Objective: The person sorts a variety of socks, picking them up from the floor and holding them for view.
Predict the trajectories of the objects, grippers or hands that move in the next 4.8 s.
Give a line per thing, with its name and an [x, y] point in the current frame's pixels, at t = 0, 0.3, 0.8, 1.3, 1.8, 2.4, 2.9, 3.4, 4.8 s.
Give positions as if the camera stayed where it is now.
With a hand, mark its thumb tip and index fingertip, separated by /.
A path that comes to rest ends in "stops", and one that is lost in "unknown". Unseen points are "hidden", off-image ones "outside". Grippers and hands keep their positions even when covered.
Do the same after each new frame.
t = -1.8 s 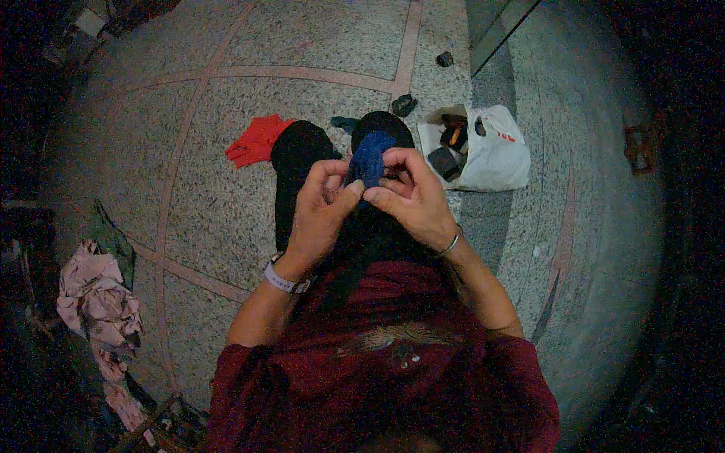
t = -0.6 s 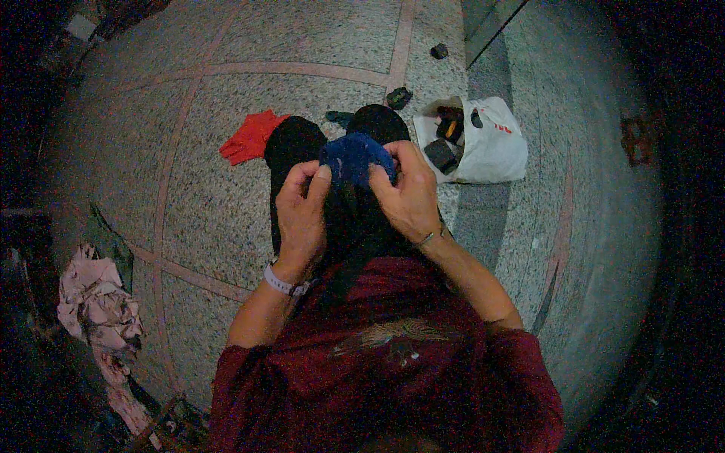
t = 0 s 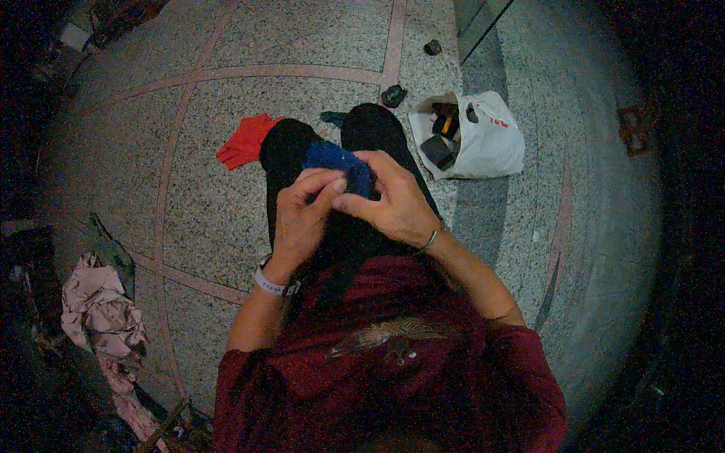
blue and navy sock bundle: [341, 166] [343, 168] [347, 169] [351, 180] [343, 219] [317, 186] [340, 173] [364, 190] [386, 212]
left hand: [340, 186]/[341, 177] [342, 187]/[348, 183] [334, 180]/[344, 178] [321, 173]/[329, 178] [336, 170]/[338, 179] [329, 138]/[337, 140] [336, 182]/[315, 173] [358, 193]/[339, 188] [382, 216]/[364, 212]
right hand: [346, 193]/[355, 161] [358, 189]/[357, 163] [371, 175]/[360, 163] [365, 182]/[348, 160] [374, 246]/[358, 244] [335, 197]/[315, 185] [358, 182]/[348, 172] [382, 203]/[372, 191] [414, 217]/[416, 206]

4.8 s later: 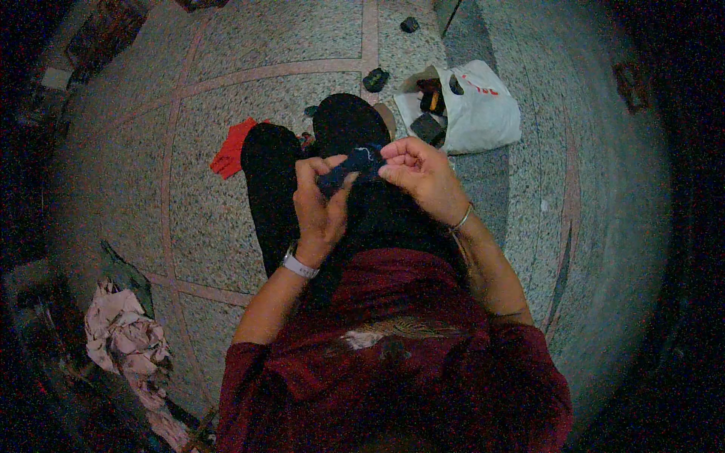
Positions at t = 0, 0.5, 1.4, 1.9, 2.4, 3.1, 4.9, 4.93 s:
blue and navy sock bundle: [352, 169] [370, 186] [349, 170] [336, 167] [333, 172] [339, 181] [342, 200] [342, 199]
left hand: [349, 173]/[327, 169] [347, 205]/[360, 177] [342, 175]/[334, 167] [328, 166]/[338, 160] [325, 175]/[319, 162] [340, 197]/[319, 158] [334, 207]/[325, 201] [333, 206]/[324, 199]
right hand: [383, 171]/[386, 161] [390, 172]/[393, 172] [397, 146]/[392, 142] [368, 168]/[368, 153] [375, 186]/[379, 170] [363, 198]/[363, 175] [367, 216]/[366, 201] [366, 215]/[365, 200]

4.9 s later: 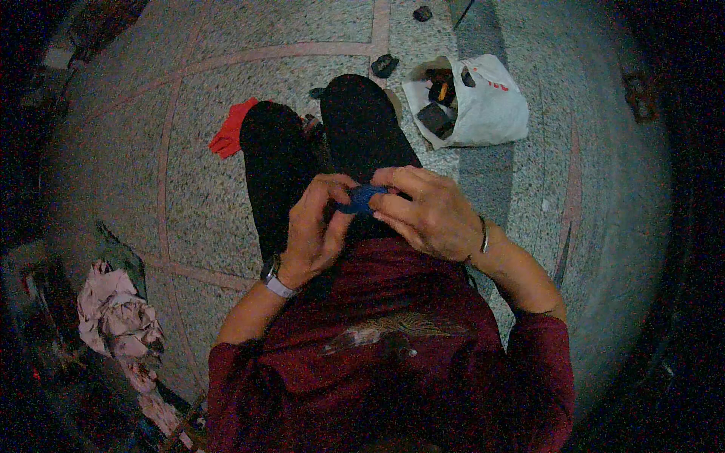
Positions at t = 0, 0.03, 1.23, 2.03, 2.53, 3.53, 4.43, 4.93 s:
blue and navy sock bundle: [361, 200] [361, 199] [367, 202] [363, 200] [364, 200] [384, 203] [376, 216] [374, 220]
left hand: [352, 207]/[344, 200] [351, 205]/[343, 198] [356, 206]/[349, 190] [357, 209]/[353, 191] [359, 203]/[349, 196] [355, 195]/[351, 188] [355, 206]/[350, 202] [358, 212]/[354, 213]
right hand: [386, 217]/[386, 203] [385, 216]/[385, 202] [392, 209]/[391, 196] [384, 206]/[388, 197] [375, 209]/[383, 207] [392, 212]/[385, 182] [386, 221]/[383, 196] [390, 225]/[369, 211]

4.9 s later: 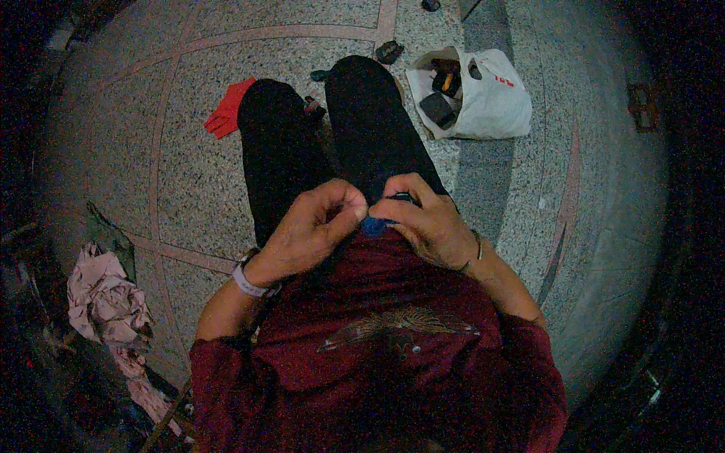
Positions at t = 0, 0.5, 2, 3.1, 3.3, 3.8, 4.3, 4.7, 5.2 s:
blue and navy sock bundle: [379, 221] [377, 215] [372, 167] [382, 209] [383, 216] [381, 209] [387, 186] [375, 185] [385, 206]
left hand: [364, 213]/[359, 212] [365, 207]/[358, 197] [342, 147]/[342, 145] [369, 173]/[376, 182] [374, 177]/[378, 186] [367, 179]/[370, 181] [373, 175]/[370, 173] [360, 165]/[358, 164] [372, 220]/[372, 188]
right hand: [395, 226]/[375, 211] [391, 213]/[380, 198] [389, 181]/[398, 147] [402, 196]/[396, 186] [402, 195]/[396, 190] [397, 185]/[388, 182] [381, 204]/[394, 187] [388, 200]/[399, 177] [409, 205]/[408, 187]

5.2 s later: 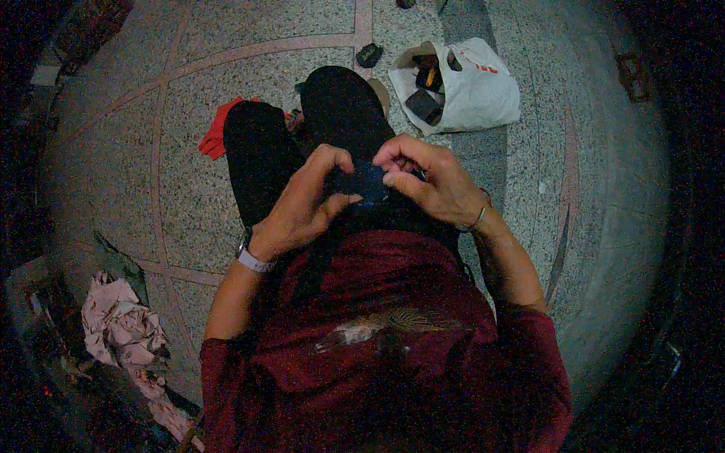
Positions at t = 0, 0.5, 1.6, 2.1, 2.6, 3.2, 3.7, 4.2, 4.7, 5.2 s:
blue and navy sock bundle: [364, 185] [370, 183] [368, 198] [363, 154] [358, 164] [347, 159] [344, 155] [346, 154] [352, 148] [357, 170]
left hand: [353, 201]/[349, 168] [344, 208]/[351, 180] [350, 215]/[350, 195] [335, 177]/[327, 150] [334, 184]/[338, 164] [332, 176]/[332, 151] [332, 176]/[327, 149] [328, 171]/[321, 133] [341, 172]/[319, 128] [344, 188]/[349, 158]
right hand: [387, 181]/[385, 164] [383, 160]/[388, 165] [394, 205]/[392, 186] [399, 171]/[385, 150] [386, 176]/[372, 155] [375, 165]/[360, 146] [376, 164]/[367, 145] [364, 147]/[364, 131] [355, 118]/[361, 119] [346, 139]/[352, 136]

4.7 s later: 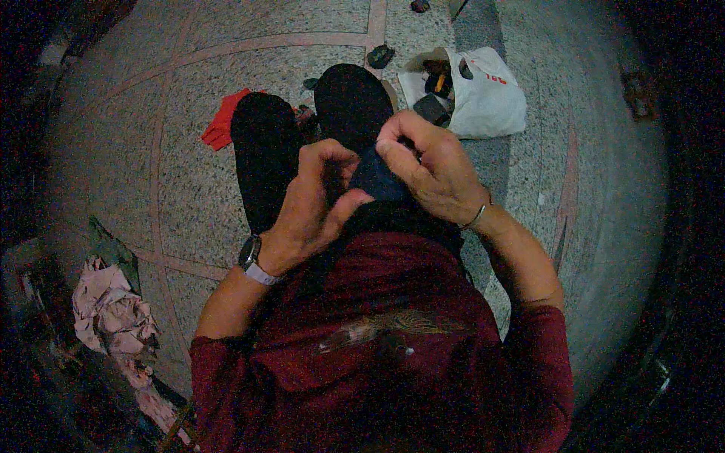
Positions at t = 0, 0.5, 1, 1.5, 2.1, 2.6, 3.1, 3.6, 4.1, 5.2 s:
blue and navy sock bundle: [377, 176] [381, 197] [371, 177] [380, 145] [329, 170] [351, 152] [374, 134] [363, 146] [355, 139] [358, 132]
left hand: [363, 196]/[345, 153] [366, 211]/[373, 184] [365, 186]/[347, 167] [367, 124]/[350, 114] [324, 144]/[315, 137] [384, 162]/[385, 123] [367, 119]/[360, 89] [345, 121]/[344, 123] [335, 112]/[334, 103] [340, 128]/[329, 105]
right hand: [384, 147]/[388, 147] [373, 168]/[377, 163] [385, 164]/[381, 151] [390, 110]/[391, 106] [331, 195]/[339, 135] [346, 194]/[349, 157] [375, 142]/[391, 115] [367, 126]/[375, 126] [365, 119]/[375, 125] [374, 113]/[378, 108]

